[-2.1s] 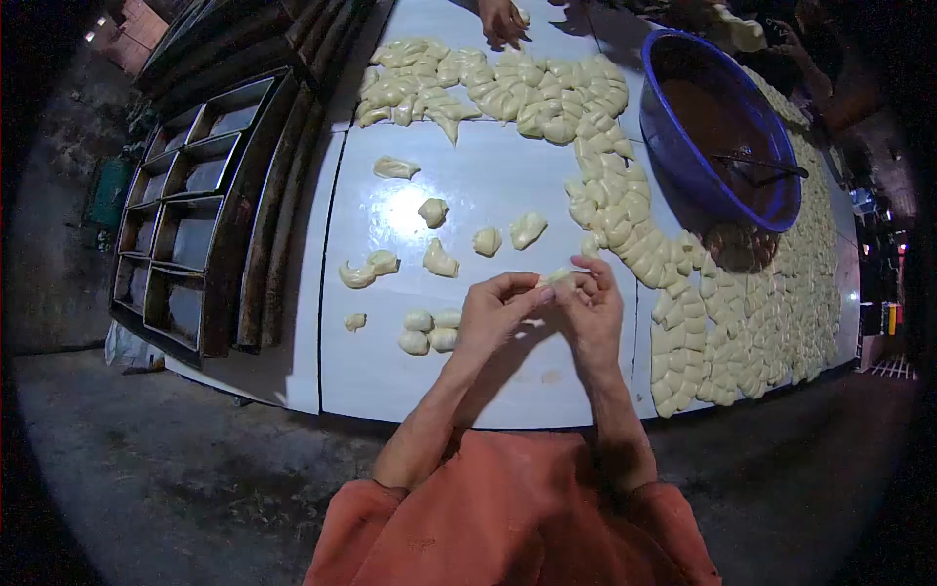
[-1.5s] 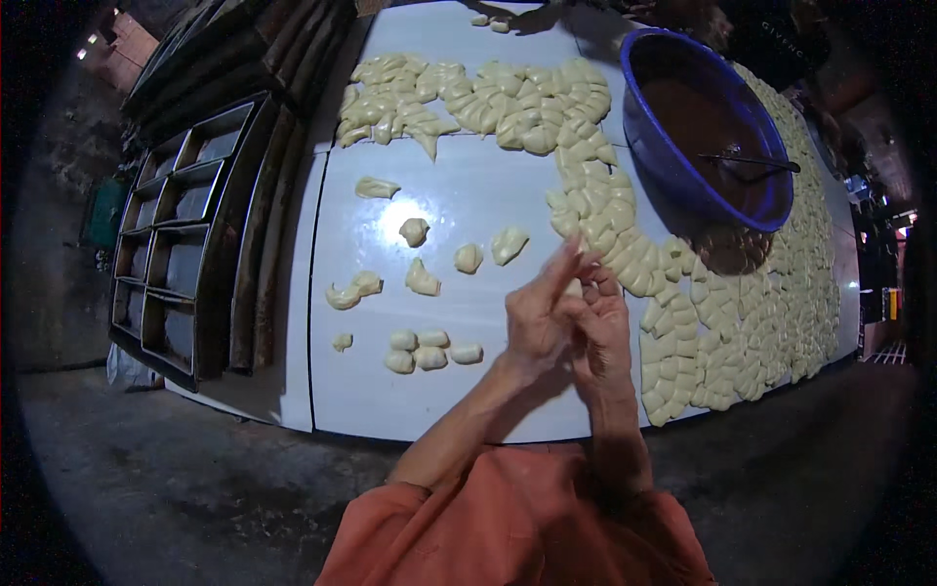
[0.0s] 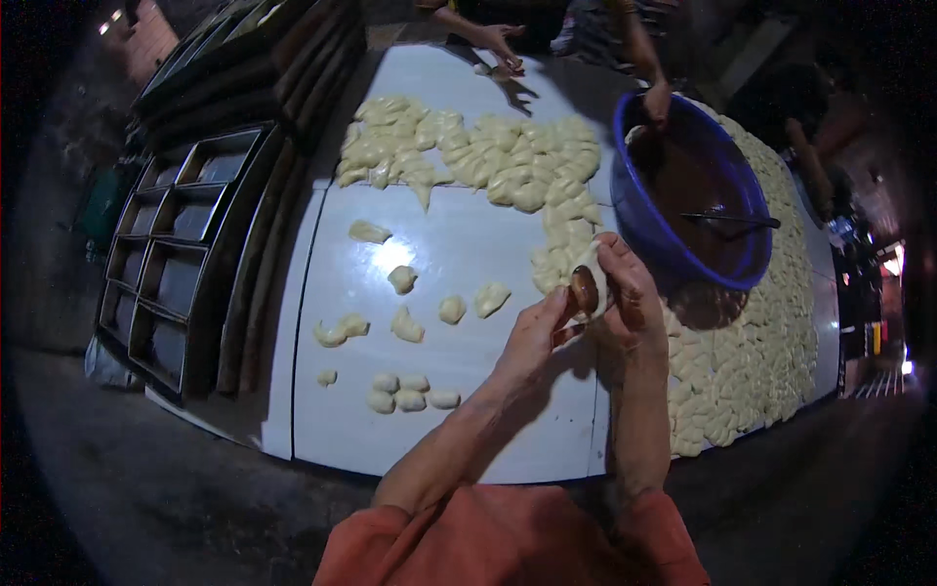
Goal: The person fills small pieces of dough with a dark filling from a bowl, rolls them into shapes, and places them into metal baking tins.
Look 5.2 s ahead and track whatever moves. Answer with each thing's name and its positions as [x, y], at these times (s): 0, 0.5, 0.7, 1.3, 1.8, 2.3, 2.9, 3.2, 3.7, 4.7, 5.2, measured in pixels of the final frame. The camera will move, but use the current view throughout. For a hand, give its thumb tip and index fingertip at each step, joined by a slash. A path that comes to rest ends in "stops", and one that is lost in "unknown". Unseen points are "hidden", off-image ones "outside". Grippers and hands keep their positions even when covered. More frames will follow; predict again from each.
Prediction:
small dough piece: [589, 287] [476, 301] [464, 328] [458, 347] [444, 363] [440, 382] [415, 378] [435, 380] [177, 328] [186, 342] [177, 340]
cluster of four dough rolls: [397, 393] [397, 393] [397, 393] [397, 393] [398, 392] [399, 392] [399, 393] [387, 389] [133, 357] [182, 335] [157, 336]
small dough roll: [445, 398] [445, 398] [445, 398] [445, 398] [445, 398] [439, 397] [415, 396] [426, 392] [174, 345] [183, 357] [173, 357]
left hand: [556, 286]/[581, 291] [468, 312]/[471, 294] [454, 302]/[461, 292] [456, 336]/[470, 325] [445, 346]/[455, 329] [394, 417]/[394, 362] [399, 405]/[407, 370] [390, 399]/[389, 382] [147, 369]/[137, 331] [184, 351]/[181, 323] [134, 376]/[118, 342]
right hand: [601, 237]/[594, 235] [476, 322]/[477, 309] [466, 319]/[464, 308] [457, 334]/[473, 330] [452, 380]/[457, 351] [442, 408]/[446, 377] [417, 408]/[418, 364] [432, 397]/[435, 378] [178, 352]/[182, 318] [189, 360]/[183, 340] [346, 309]/[342, 288]

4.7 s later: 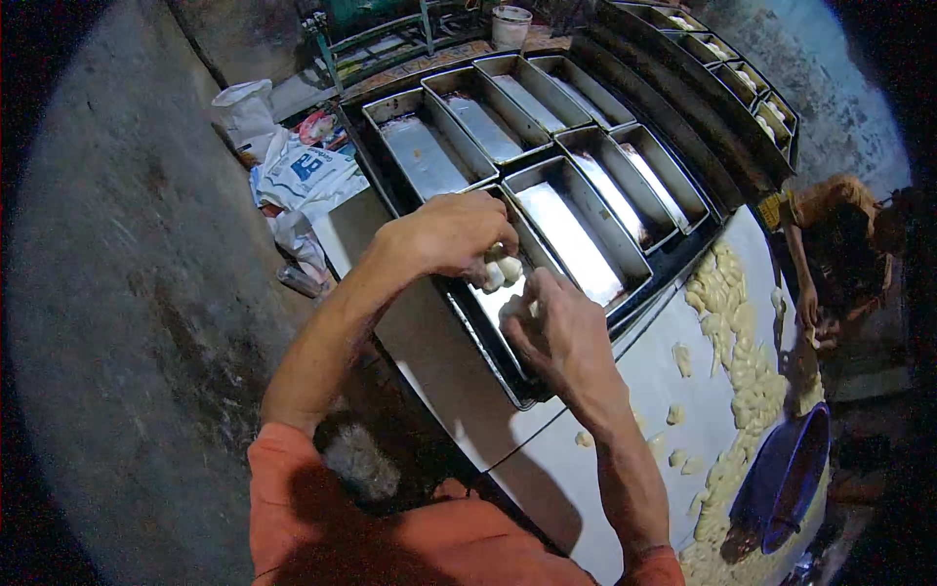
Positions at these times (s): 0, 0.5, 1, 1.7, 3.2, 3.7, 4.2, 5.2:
cluster of four dough rolls: [499, 268] [493, 247] stops
small dough piece: [693, 464] [693, 464] [693, 464] [692, 456] [771, 519] [762, 495] [760, 507] [674, 479]
left hand: [482, 282]/[502, 251] [417, 251]/[433, 187] [641, 499]/[662, 472] [669, 475]/[676, 457] [700, 535]/[714, 505] [678, 505]/[676, 497] [731, 510]/[729, 506] [679, 465]/[677, 456]
right hand: [512, 316]/[531, 296] [677, 424]/[692, 413] [692, 507]/[693, 501] [679, 460]/[690, 447] [778, 523]/[780, 514] [757, 492]/[754, 491] [775, 502]/[774, 494] [676, 474]/[674, 468]

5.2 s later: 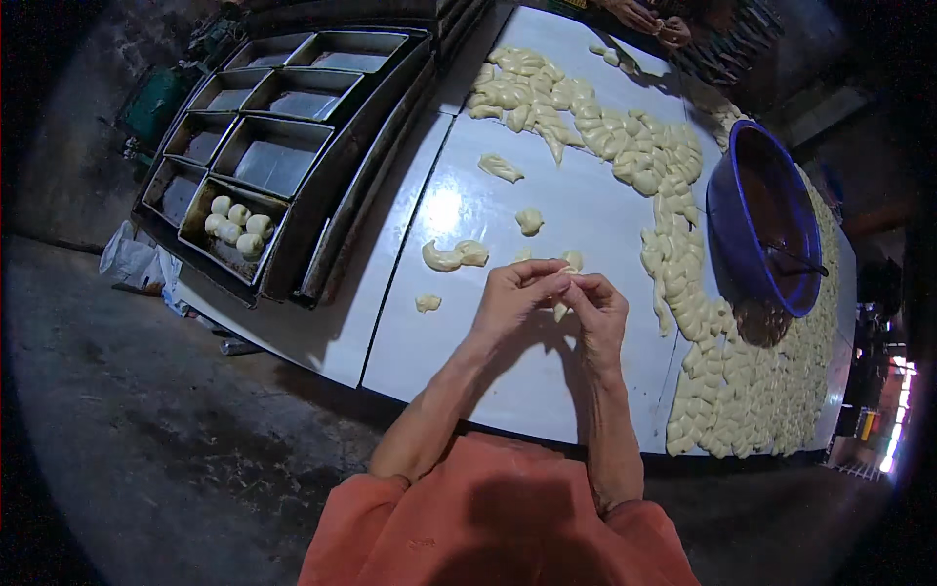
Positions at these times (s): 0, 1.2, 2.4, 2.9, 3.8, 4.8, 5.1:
small dough piece: [565, 293] [530, 329] [541, 327] stops
small dough piece: [572, 261] [572, 261] [656, 312] [752, 246] [701, 266] [593, 269] [598, 267]
left hand: [559, 274]/[561, 267] [526, 312]/[524, 295] [680, 329]/[675, 271] [639, 312]/[636, 286] [682, 272]/[684, 270] [596, 251]/[595, 250] [597, 263]/[596, 254]
right hand: [565, 286]/[562, 280] [542, 332]/[541, 321] [673, 302]/[671, 291] [756, 236]/[753, 236] [720, 245]/[714, 239] [592, 291]/[597, 261] [610, 265]/[608, 250]

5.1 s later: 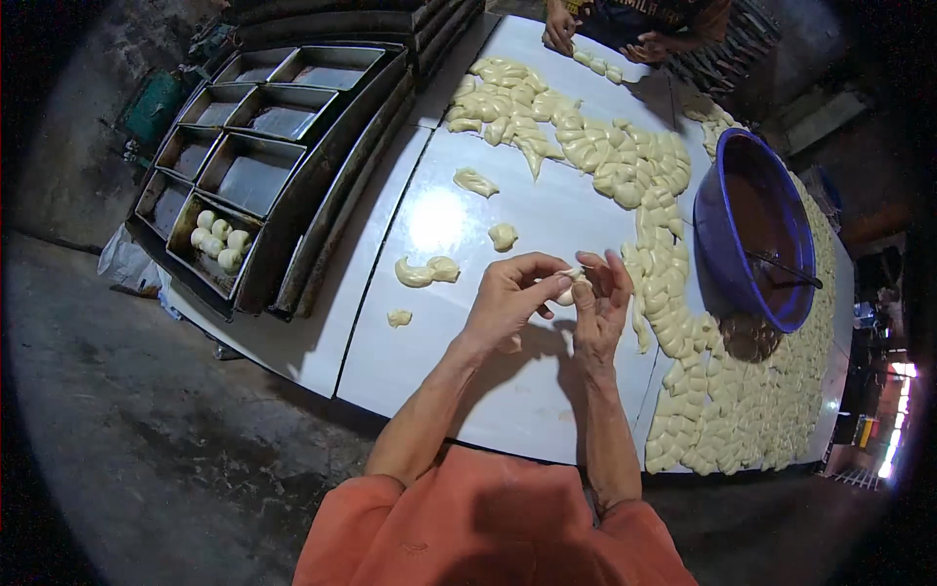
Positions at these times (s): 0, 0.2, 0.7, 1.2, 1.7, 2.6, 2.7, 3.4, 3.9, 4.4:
small dough piece: [509, 344] [509, 344] [509, 344] [512, 344] [502, 350] [227, 255] [224, 250] [238, 261] stops
small dough piece: [570, 284] [571, 287] [553, 305] [526, 318] [505, 340] [242, 240] [241, 237] [249, 241] stops
left hand: [566, 281]/[568, 270] [564, 288]/[570, 281] [547, 298]/[548, 298] [512, 339]/[487, 302] [478, 378]/[454, 327] [253, 258]/[255, 238] [246, 249]/[253, 235] [234, 271]/[241, 221] [238, 265]/[244, 242] [368, 375]/[382, 343]
right hand: [581, 282]/[581, 266] [584, 283]/[584, 278] [565, 298]/[561, 289] [541, 316]/[533, 300] [511, 352]/[510, 320] [245, 270]/[260, 230] [243, 262]/[254, 224] [257, 287]/[263, 244] [382, 197]/[398, 191] [442, 296]/[450, 270]

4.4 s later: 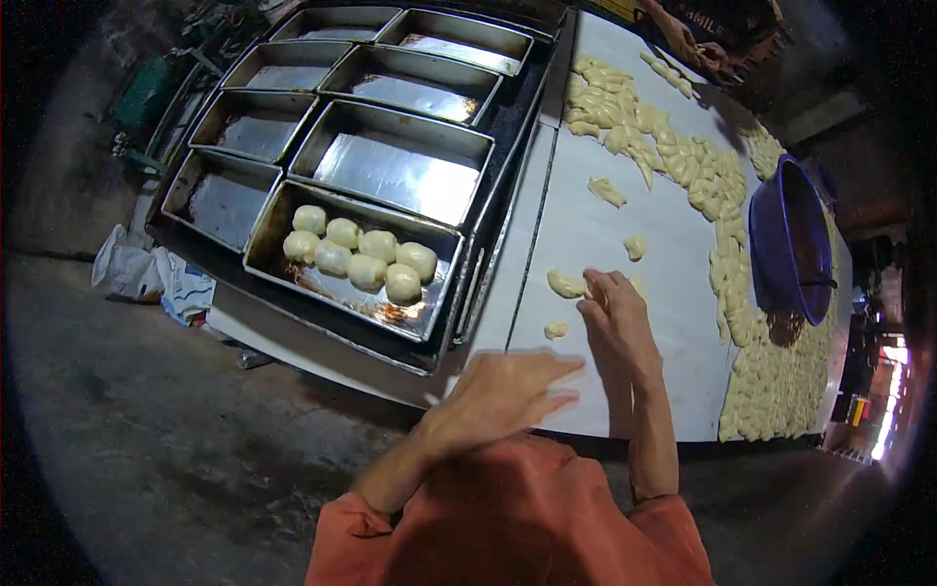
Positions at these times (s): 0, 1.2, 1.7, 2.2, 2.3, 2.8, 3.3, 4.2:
small dough piece: [591, 287] [700, 337] [674, 333] [739, 344] [740, 332] [769, 264] [796, 281] [686, 308]
elongated dough piece: [564, 284] [578, 300] [579, 310] stops
left hand: [569, 399]/[578, 365] [592, 331]/[597, 301] [666, 346]/[657, 328] [749, 360]/[754, 310] [747, 354]/[739, 303] [715, 330]/[704, 315] [735, 326]/[727, 316] [690, 283]/[685, 280]
right hand: [585, 305]/[590, 279] [708, 342]/[706, 322] [682, 331]/[679, 323] [762, 330]/[749, 321] [773, 327]/[758, 314] [765, 265]/[762, 263] [808, 269]/[803, 265] [688, 299]/[687, 287]

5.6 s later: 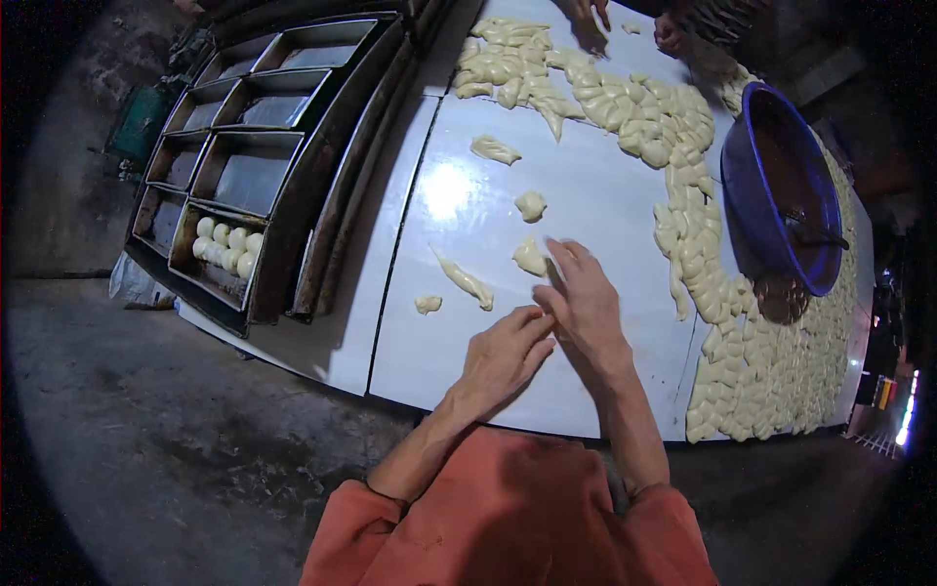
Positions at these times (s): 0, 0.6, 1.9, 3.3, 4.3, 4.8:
small dough piece: [529, 256] [543, 278] [789, 225] [598, 244] [579, 274] [566, 310]
left hand: [550, 343]/[550, 325] [537, 291]/[533, 274] [662, 331]/[661, 302] [587, 246]/[588, 235] [585, 274]/[591, 269] [499, 306]/[487, 279]
right hand: [551, 277]/[553, 253] [548, 285]/[542, 273] [809, 215]/[804, 211] [594, 267]/[603, 236] [588, 262]/[593, 264] [570, 326]/[574, 287]

